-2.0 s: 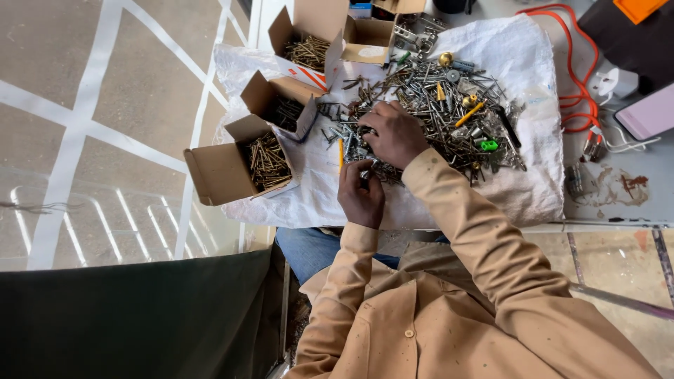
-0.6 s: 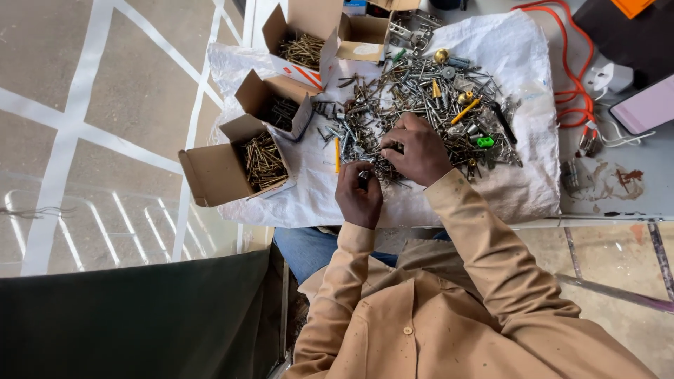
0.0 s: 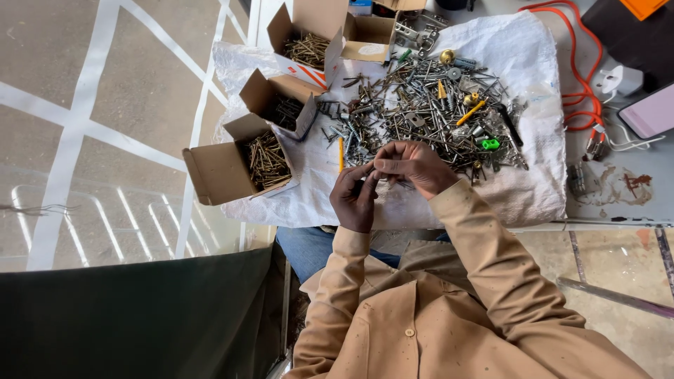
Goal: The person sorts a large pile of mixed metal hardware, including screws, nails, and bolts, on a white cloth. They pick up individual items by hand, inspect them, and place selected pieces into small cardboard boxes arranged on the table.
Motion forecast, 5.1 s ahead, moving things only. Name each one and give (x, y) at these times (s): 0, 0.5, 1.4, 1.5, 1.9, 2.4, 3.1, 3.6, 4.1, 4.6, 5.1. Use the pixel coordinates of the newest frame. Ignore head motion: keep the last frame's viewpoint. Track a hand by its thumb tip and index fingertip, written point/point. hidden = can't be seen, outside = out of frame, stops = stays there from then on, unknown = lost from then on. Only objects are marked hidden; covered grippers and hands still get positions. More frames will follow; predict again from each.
small dark screw: hidden hidden (395, 142) (399, 141) (376, 171) (371, 176) hidden hidden hidden (432, 185) (430, 185)
left hand: (375, 170)/(369, 162) (353, 179)/(355, 184) (366, 177)/(364, 182) (367, 177)/(364, 183) (373, 177)/(375, 175) (378, 180)/(377, 179) (370, 185)/(367, 189) (371, 184)/(366, 187) (404, 183)/(399, 186) (428, 186)/(424, 192) (427, 191)/(425, 192)
right hand: (373, 166)/(374, 162) (364, 126)/(356, 120) (400, 145)/(395, 135) (404, 142)/(399, 134) (377, 174)/(380, 163) (369, 173)/(374, 166) (326, 142)/(329, 136) (367, 140)/(365, 129) (437, 187)/(437, 181) (439, 187)/(439, 181) (436, 188)/(426, 187)

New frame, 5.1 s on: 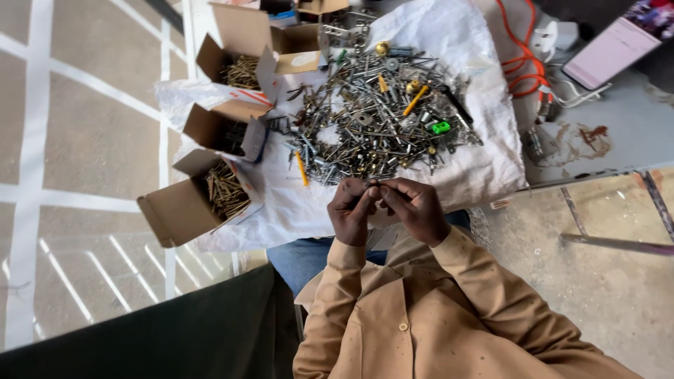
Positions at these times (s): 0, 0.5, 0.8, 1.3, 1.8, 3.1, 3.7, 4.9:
small dark screw: (375, 183) (362, 186) (296, 167) hidden hidden hidden hidden hidden
left hand: (374, 189)/(372, 191) (361, 186)/(360, 181) (314, 185)/(339, 176) (323, 185)/(334, 176) (358, 178)/(352, 178) (367, 124)/(367, 117) (388, 138)/(382, 123) (322, 171)/(318, 164)
right hand: (380, 186)/(373, 186) (362, 193)/(360, 203) (300, 170)/(305, 168) (231, 143)/(233, 133) (428, 142)/(425, 138) (473, 140)/(465, 132) (469, 141)/(464, 133) (414, 161)/(414, 154)

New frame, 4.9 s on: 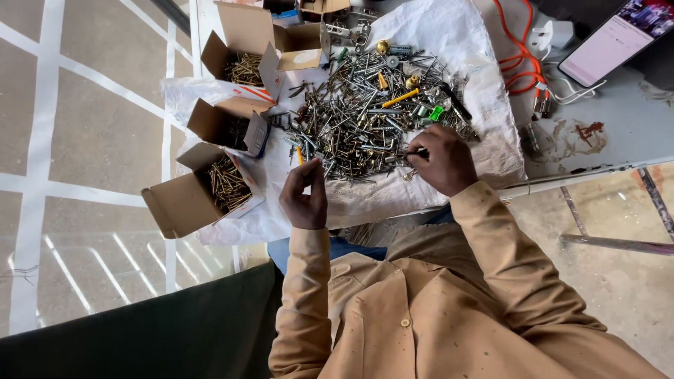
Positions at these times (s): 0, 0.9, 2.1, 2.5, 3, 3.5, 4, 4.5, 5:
thin dark screw: hidden hidden hidden (370, 176) (375, 174) (369, 170) (369, 164) (357, 173) (359, 173)
left hand: (320, 167)/(317, 159) (341, 170)/(350, 168) (337, 175)/(342, 170) (338, 174)/(343, 167) (340, 174)/(346, 167) (357, 174)/(357, 165) (371, 177)/(366, 164) (360, 174)/(360, 170) (361, 174)/(361, 170)
right hand: (412, 158)/(411, 151) (372, 172)/(369, 163) (379, 143)/(378, 137) (379, 177)/(386, 167) (380, 169)/(385, 167) (384, 167)/(378, 165) (374, 171)/(365, 154) (369, 133)/(366, 130) (370, 138)/(372, 135)

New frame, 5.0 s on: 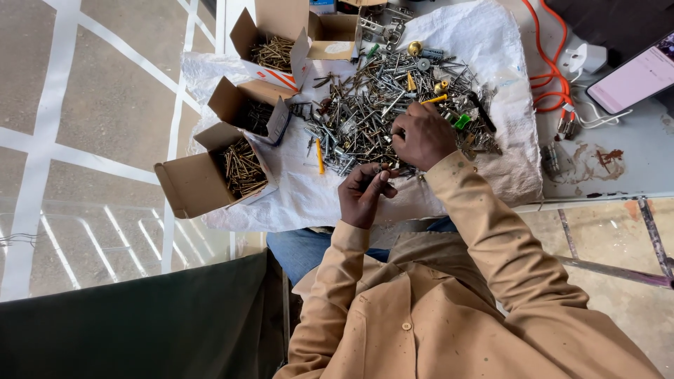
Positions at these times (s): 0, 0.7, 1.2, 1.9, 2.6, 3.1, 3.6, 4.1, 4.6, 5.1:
thin dark screw: (384, 172) (381, 167) (372, 162) (381, 147) hidden hidden hidden hidden hidden hidden
left hand: (386, 173)/(387, 169) (380, 168)/(380, 165) (370, 167)/(368, 167) (365, 167)/(363, 162) (330, 165)/(343, 145) (341, 166)/(350, 154) (382, 170)/(384, 170) (401, 184)/(398, 194) (401, 195)/(396, 201) (401, 196)/(396, 204)
right hand: (395, 137)/(397, 135) (395, 145)/(394, 136) (377, 163)/(376, 157) (382, 146)/(380, 142) (285, 118)/(293, 121) (252, 130)/(255, 114) (380, 157)/(377, 161) (387, 135)/(387, 128) (396, 155)/(391, 146) (398, 167)/(400, 160)

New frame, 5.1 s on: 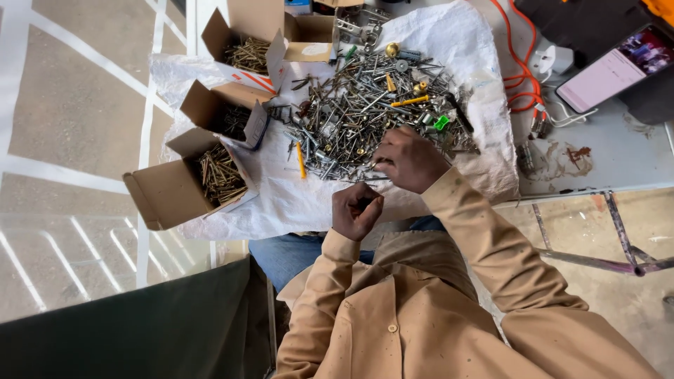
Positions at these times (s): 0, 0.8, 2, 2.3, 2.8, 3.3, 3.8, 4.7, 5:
left hand: (382, 196)/(376, 205) (355, 169)/(358, 166) (319, 175)/(330, 180) (321, 176)/(331, 180) (321, 176)/(332, 181) (307, 175)/(324, 190) (307, 176)/(323, 192) (315, 177)/(330, 186) (315, 177)/(332, 185)
right hand: (378, 167)/(380, 160) (361, 171)/(363, 169) (376, 166)/(375, 158) (377, 170)/(378, 160) (389, 152)/(385, 148) (385, 172)/(385, 166) (356, 187)/(357, 182) (393, 148)/(391, 142) (392, 146)/(392, 142)

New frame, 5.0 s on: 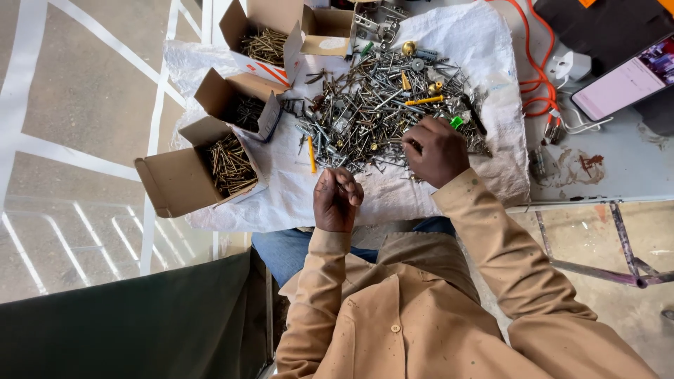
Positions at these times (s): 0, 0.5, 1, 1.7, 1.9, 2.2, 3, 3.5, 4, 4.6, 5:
short brass screw: hidden (361, 170) (373, 169) (366, 168) (365, 168) (363, 170) (382, 177) (381, 179) (386, 189) stops
left hand: (328, 173)/(344, 181) (367, 170)/(372, 159) (377, 174)/(381, 172) (363, 174)/(368, 171) (363, 173)/(368, 169) (360, 175)/(364, 171) (388, 180)/(389, 180) (390, 182)/(391, 179) (393, 195)/(393, 192) (388, 192)/(389, 189) (388, 193)/(389, 190)
right hand: (405, 146)/(406, 142) (393, 174)/(388, 172) (390, 155)/(386, 146) (411, 114)/(411, 110) (417, 108)/(415, 115) (438, 130)/(440, 123) (438, 149)/(436, 142) (430, 156)/(426, 147) (324, 162)/(311, 158) (349, 159)/(341, 151) (346, 129)/(341, 122)

